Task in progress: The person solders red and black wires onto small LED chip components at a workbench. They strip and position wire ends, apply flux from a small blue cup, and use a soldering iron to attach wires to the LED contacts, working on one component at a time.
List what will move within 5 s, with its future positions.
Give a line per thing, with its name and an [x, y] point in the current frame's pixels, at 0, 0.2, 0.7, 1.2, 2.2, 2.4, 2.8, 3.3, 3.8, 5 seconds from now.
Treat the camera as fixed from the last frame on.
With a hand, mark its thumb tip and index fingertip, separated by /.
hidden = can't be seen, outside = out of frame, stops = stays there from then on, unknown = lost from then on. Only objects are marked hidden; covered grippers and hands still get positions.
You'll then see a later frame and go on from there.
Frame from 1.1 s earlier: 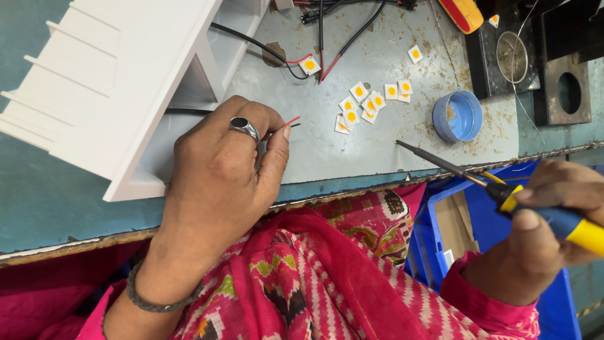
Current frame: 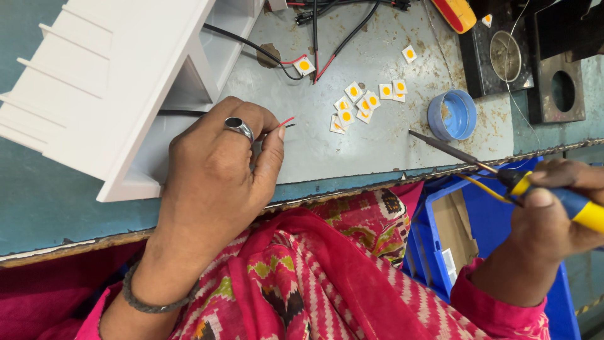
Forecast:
yellow and blue soldering iron: [521, 184] [534, 170] [534, 168] [535, 152] [543, 134] [542, 133] [558, 159] [548, 148] [549, 146] [528, 127]
right hand: [539, 190]/[548, 185] [561, 183]/[561, 177] [558, 179]/[560, 172] [564, 165]/[561, 160] [564, 118]/[546, 138] [566, 117]/[550, 144] [602, 153]/[588, 154] [589, 145]/[577, 149] [589, 140]/[580, 148] [579, 154]/[543, 122]

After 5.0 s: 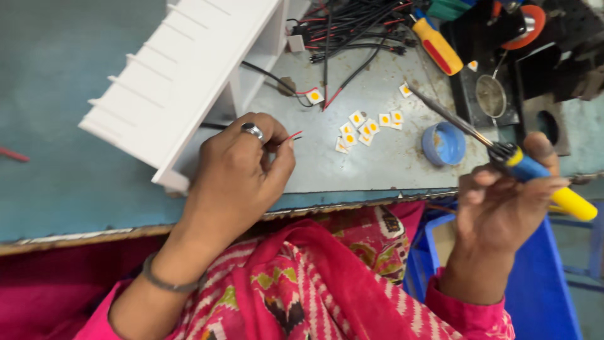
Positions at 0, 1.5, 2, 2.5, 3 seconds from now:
yellow and blue soldering iron: [512, 158] [378, 116] [356, 123] [348, 121] [341, 123]
black cable with red and black wire ends: [286, 140] [256, 170] [258, 168] [260, 176] [265, 174]
white square LED chip with yellow center: hidden [299, 161] [303, 159] [291, 163] [279, 163]
left hand: [288, 143]/[279, 144] [261, 174]/[250, 168] [264, 173]/[254, 169] [267, 181]/[261, 168] [263, 182]/[257, 170]
right hand: [557, 183]/[525, 154] [328, 157]/[373, 134] [304, 170]/[345, 140] [295, 170]/[335, 138] [283, 170]/[326, 144]

